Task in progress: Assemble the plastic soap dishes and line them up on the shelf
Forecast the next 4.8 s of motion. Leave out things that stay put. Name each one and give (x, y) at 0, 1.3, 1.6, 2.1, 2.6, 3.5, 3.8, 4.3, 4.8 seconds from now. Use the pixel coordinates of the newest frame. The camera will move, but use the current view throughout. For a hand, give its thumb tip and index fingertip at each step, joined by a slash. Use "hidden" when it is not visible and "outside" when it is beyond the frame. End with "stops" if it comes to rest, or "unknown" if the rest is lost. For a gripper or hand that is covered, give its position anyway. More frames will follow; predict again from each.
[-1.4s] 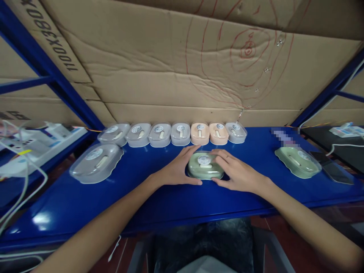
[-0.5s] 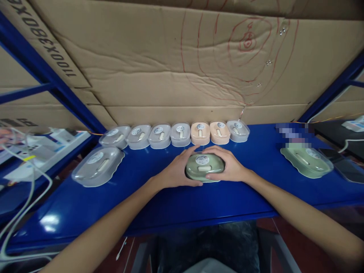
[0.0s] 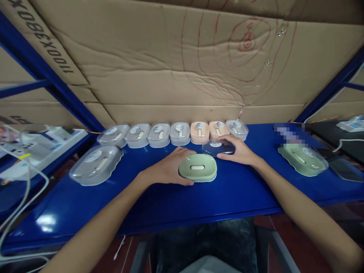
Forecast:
green slotted soap dish tray: (198, 168) (200, 170) (202, 170) (205, 170) (204, 170) (218, 162) (252, 168) (249, 176) (250, 175)
white soap dish base: (197, 168) (199, 171) (201, 170) (204, 170) (204, 170) (203, 172) (205, 173) stops
left hand: (194, 186)/(200, 157) (196, 189)/(203, 160) (198, 189)/(203, 157) (202, 190)/(206, 159) (201, 189)/(205, 154) (201, 187)/(202, 149) (199, 191)/(203, 166) (201, 193)/(204, 169) (200, 195)/(201, 170)
right hand: (217, 157)/(216, 142) (219, 166)/(214, 145) (219, 166)/(213, 145) (207, 188)/(198, 156) (205, 188)/(197, 160) (218, 174)/(216, 155) (252, 175)/(251, 159) (250, 187)/(246, 166) (250, 187)/(250, 158)

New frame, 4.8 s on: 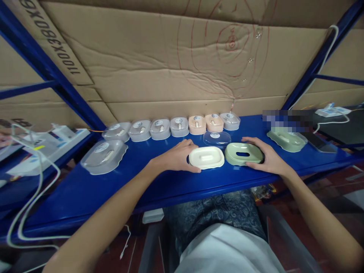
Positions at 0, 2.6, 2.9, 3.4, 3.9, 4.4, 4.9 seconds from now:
green slotted soap dish tray: (243, 154) (239, 154) (243, 154) (229, 147) (210, 154) (207, 155) (207, 155)
right hand: (244, 164)/(242, 140) (249, 179)/(244, 153) (244, 164)/(241, 141) (230, 163)/(228, 138) (212, 171)/(205, 148) stops

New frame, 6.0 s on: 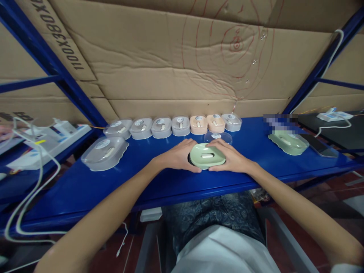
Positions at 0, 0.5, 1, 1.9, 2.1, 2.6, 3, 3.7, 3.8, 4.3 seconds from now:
right hand: (209, 173)/(205, 148) (209, 172)/(207, 151) (209, 171)/(208, 152) (209, 169)/(209, 152) (209, 169)/(209, 151) (210, 171)/(208, 152) (210, 172)/(208, 152) (210, 174)/(207, 153) (211, 176)/(207, 153) (221, 144)/(217, 137)

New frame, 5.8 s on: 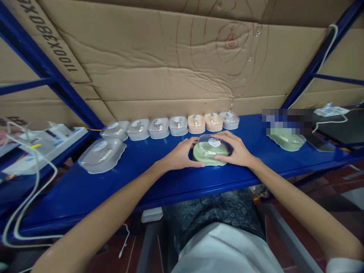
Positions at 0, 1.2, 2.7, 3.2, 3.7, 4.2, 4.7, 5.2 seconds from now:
clear soap dish lid with sticker: (216, 146) (211, 150) (212, 150) (211, 150) (219, 145) (254, 138) (264, 140) (259, 136)
green slotted soap dish tray: (209, 155) (211, 154) (212, 155) (211, 154) (219, 149) (254, 141) (264, 143) (259, 140)
right hand: (213, 159)/(210, 137) (209, 162)/(206, 141) (211, 167)/(206, 141) (211, 163)/(206, 140) (217, 155)/(219, 137) (252, 145)/(262, 133) (265, 144)/(279, 127) (263, 144)/(269, 131)

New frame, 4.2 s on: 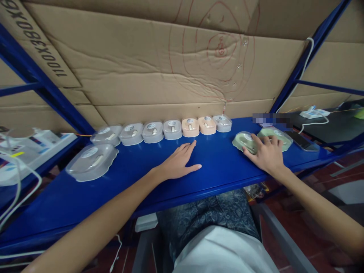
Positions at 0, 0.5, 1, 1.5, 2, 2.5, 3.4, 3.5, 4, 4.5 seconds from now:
clear soap dish lid with sticker: (246, 140) (255, 141) (251, 138) (243, 129) (239, 123) (235, 120) stops
green slotted soap dish tray: (246, 143) (255, 144) (251, 141) (243, 132) (239, 126) (235, 123) stops
green soap dish with clear lid: (277, 137) (277, 137) (270, 135) (262, 127) (254, 123) (249, 120) stops
right hand: (244, 147)/(253, 135) (256, 146)/(268, 129) (255, 145)/(259, 133) (244, 133)/(253, 125) (239, 126)/(248, 120) (238, 120)/(244, 117) (236, 119)/(240, 113) (228, 123)/(231, 113) (206, 134)/(207, 120) (208, 142)/(209, 126)

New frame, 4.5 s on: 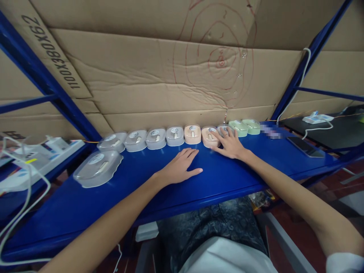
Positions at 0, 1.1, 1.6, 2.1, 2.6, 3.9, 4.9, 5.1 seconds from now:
gray soap dish with clear lid: (226, 133) (194, 157) (158, 160) (153, 160) (155, 159) (149, 159) stops
peach soap dish with clear lid: (210, 137) (164, 165) (130, 165) (127, 165) (124, 165) stops
peach soap dish with clear lid: (193, 134) (193, 134) (193, 134) (193, 134) (191, 135) (176, 156) stops
gray soap dish with clear lid: (175, 136) (175, 136) (175, 136) (175, 136) (175, 136) (174, 134) (216, 145) (218, 153)
left hand: (202, 169)/(200, 152) (170, 178)/(171, 159) (142, 176)/(144, 155) (135, 173)/(139, 153) (153, 175)/(154, 155) (174, 174)/(177, 154) (214, 155)/(211, 134) (218, 165)/(215, 140)
right hand: (211, 148)/(211, 133) (194, 183)/(190, 153) (160, 177)/(153, 158) (157, 176)/(148, 158) (186, 145)/(186, 131) (179, 143)/(174, 136) (220, 156)/(217, 139) (223, 164)/(218, 146)

